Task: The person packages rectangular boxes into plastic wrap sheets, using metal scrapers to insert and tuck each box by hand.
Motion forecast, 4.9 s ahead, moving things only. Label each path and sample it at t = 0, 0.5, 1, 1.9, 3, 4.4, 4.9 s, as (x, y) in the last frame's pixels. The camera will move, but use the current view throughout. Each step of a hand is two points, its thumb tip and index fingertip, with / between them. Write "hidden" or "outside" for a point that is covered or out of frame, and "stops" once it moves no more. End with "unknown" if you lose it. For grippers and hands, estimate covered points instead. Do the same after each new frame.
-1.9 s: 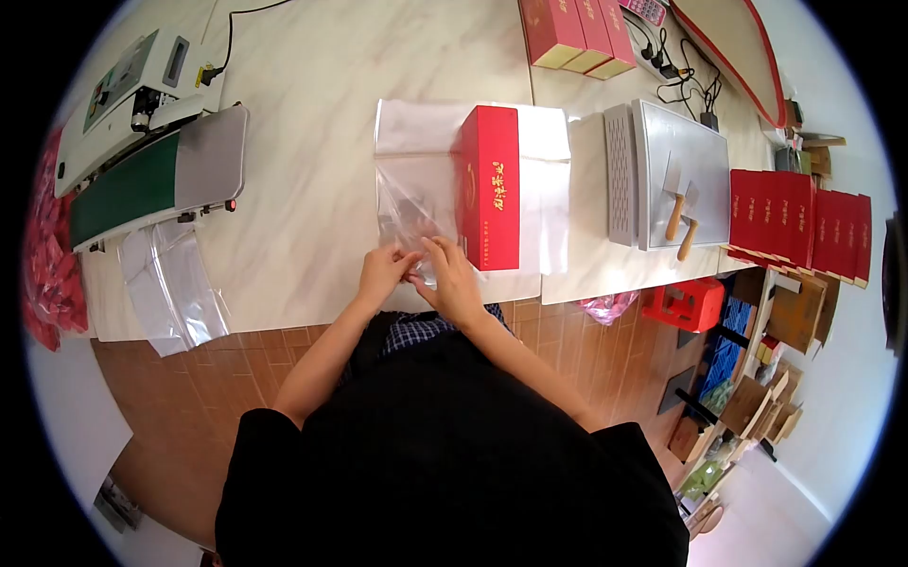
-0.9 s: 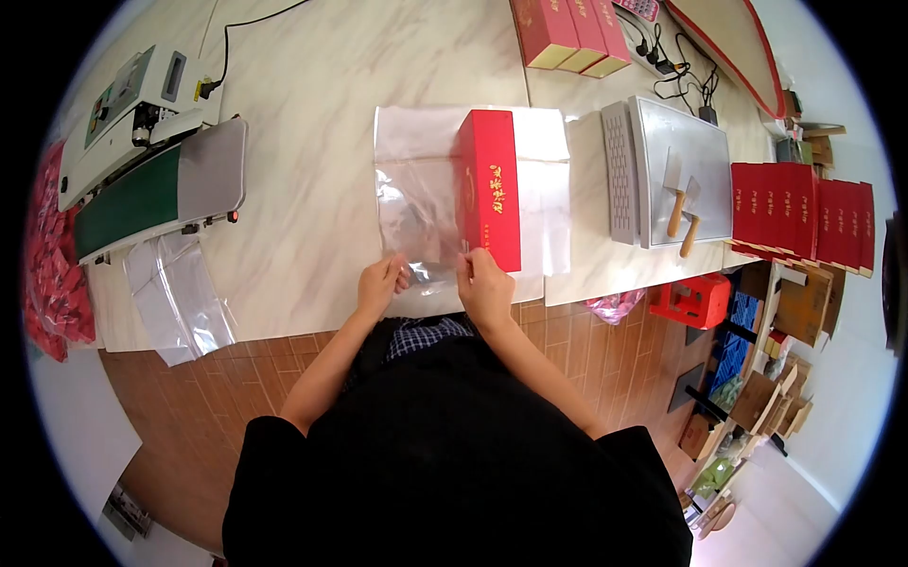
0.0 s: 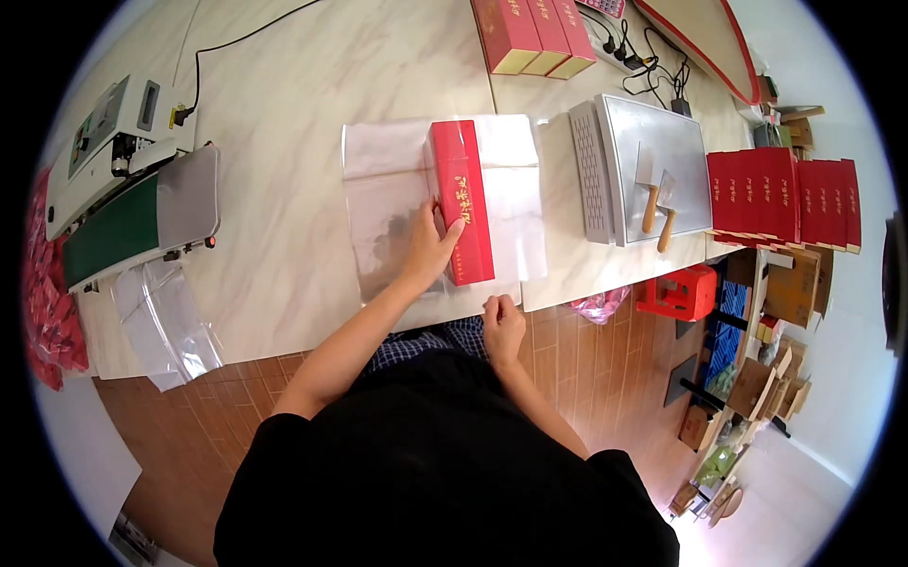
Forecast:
long red box with gold lettering: (461, 201) (459, 199) (456, 196) (575, 135) (443, 259) (423, 228) (425, 230)
clear plastic wrap sheet: (457, 213) (456, 202) (454, 196) (578, 131) (443, 259) (424, 229) (425, 222)
left hand: (460, 221)/(433, 196) (458, 226)/(442, 200) (466, 262)/(452, 224) (384, 235)/(401, 237) (368, 161)/(370, 173) (411, 227)/(420, 203) (408, 231)/(420, 211)
right hand: (491, 296)/(492, 306) (446, 205)/(459, 171) (438, 221)/(459, 173) (584, 181)/(617, 125) (465, 281)/(425, 270) (446, 247)/(415, 227) (474, 196)/(461, 188)

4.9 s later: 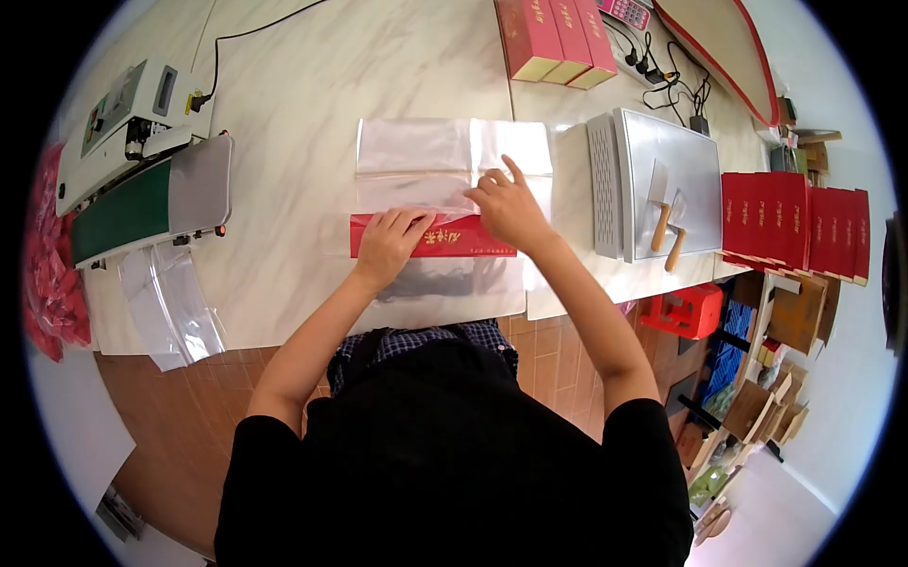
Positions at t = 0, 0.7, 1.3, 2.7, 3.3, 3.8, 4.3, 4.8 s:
clear plastic wrap sheet: (434, 227) (438, 237) (434, 239) (437, 238) (438, 239) stops
left hand: (417, 234)/(430, 215) (419, 239)/(436, 222) (306, 216)/(301, 208) (395, 260)/(405, 231) (390, 263)/(403, 237) (393, 264)/(402, 236) (397, 271)/(403, 239) (397, 263)/(391, 256)
right hand: (485, 204)/(473, 195) (464, 265)/(466, 220) (463, 255)/(453, 227) (479, 262)/(484, 236) (521, 227)/(518, 233) (519, 278)/(526, 266) (529, 279)/(528, 276) (557, 255)/(557, 237)

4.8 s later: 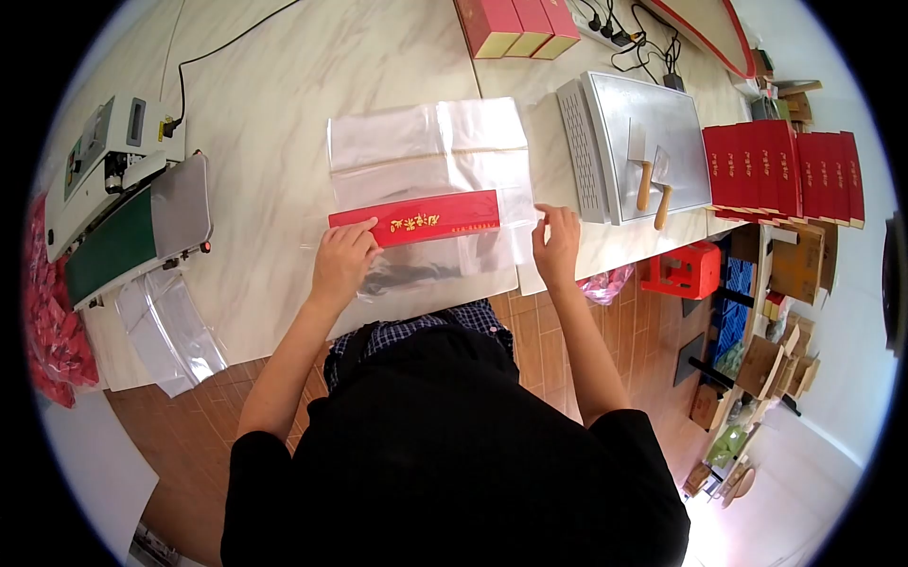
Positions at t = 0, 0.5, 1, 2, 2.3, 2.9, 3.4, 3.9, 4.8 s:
left hand: (377, 254)/(371, 247) (379, 253)/(370, 248) (377, 255)/(371, 248) (373, 239)/(365, 237) (364, 237)/(355, 234) (345, 238)/(338, 236) (344, 234)/(336, 238) (344, 233)/(336, 237) (339, 232)/(330, 233)
right hand: (539, 225)/(536, 207) (497, 204)/(497, 210) (510, 203)/(523, 199) (428, 232)/(430, 210) (425, 225)/(429, 217) (423, 220)/(428, 217) (421, 217)/(426, 214) (418, 214)/(424, 210) (393, 245)/(372, 219)

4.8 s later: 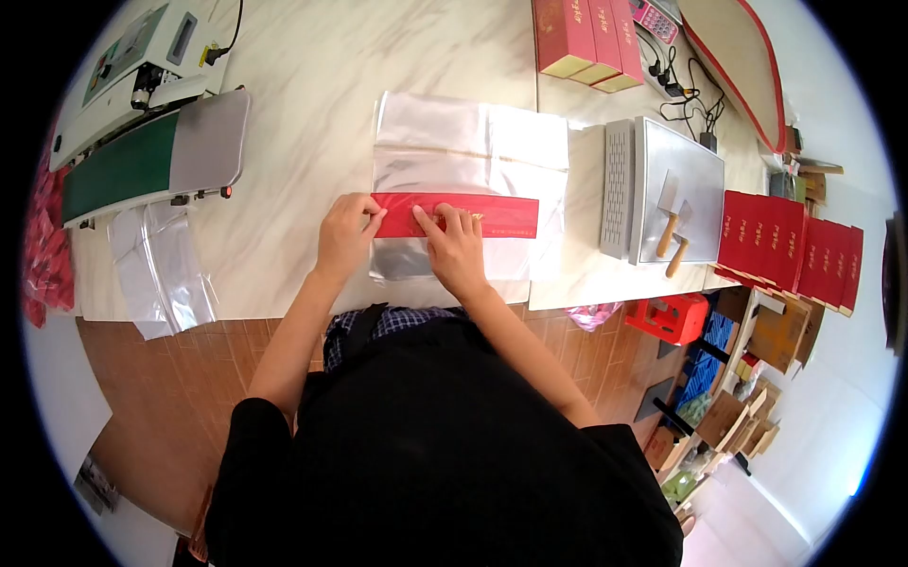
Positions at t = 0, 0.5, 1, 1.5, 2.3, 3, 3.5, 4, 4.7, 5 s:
left hand: (382, 211)/(372, 210) (359, 208)/(348, 191) (391, 223)/(387, 205) (399, 221)/(394, 214) (400, 222)/(394, 218) (393, 223)/(391, 218) (392, 220)/(381, 221) (394, 213)/(379, 215) stops
right hand: (433, 237)/(420, 207) (434, 234)/(418, 207) (433, 234)/(421, 204) (430, 229)/(430, 202) (498, 232)/(504, 224) (519, 238)/(522, 236) (520, 236)/(525, 235) (517, 233)/(523, 234) (546, 228)/(547, 220) (439, 268)/(434, 236)

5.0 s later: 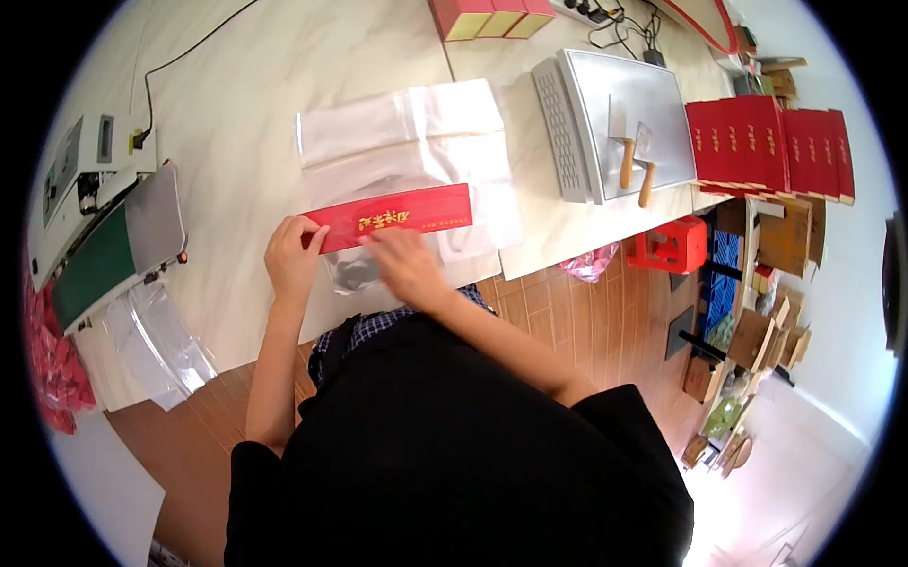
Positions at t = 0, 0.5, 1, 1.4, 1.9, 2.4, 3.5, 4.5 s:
large metal scraper with wooden handle: (623, 139) (623, 139) (623, 139) (623, 139) (623, 139) (623, 138) (411, 196) (426, 246)
left hand: (324, 228)/(313, 233) (322, 228)/(311, 234) (258, 233)/(256, 240) (267, 227)/(260, 220) (331, 227)/(323, 209) stops
right hand: (384, 268)/(366, 239) (355, 263)/(338, 229) (355, 249)/(338, 216) (363, 249)/(339, 217) (361, 241)/(343, 222) (621, 151)/(634, 155) (437, 202)/(434, 194) (428, 269)/(443, 273)

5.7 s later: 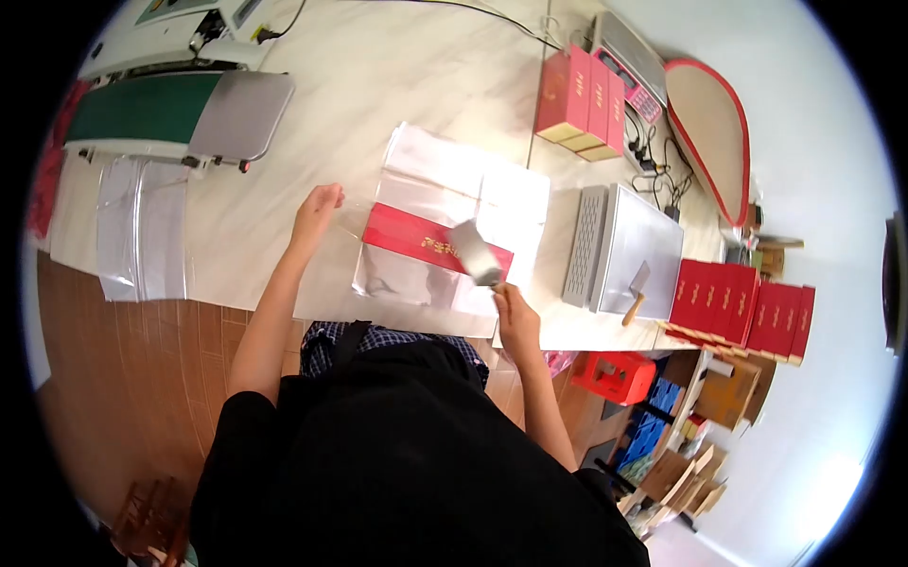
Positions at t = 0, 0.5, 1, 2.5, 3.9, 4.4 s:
large metal scraper with wooden handle: (488, 271) (407, 238) (418, 205) (490, 254) (615, 256) (639, 264)
left hand: (335, 189)/(337, 190) (361, 203)/(364, 214) (360, 204)/(362, 216) (360, 206)/(360, 223) (309, 206)/(324, 210) (308, 224)/(318, 228)
right hand: (496, 295)/(498, 287) (436, 251)/(437, 244) (444, 228)/(445, 221) (491, 275)/(495, 272) (608, 263)/(594, 267) (626, 273)/(640, 275)

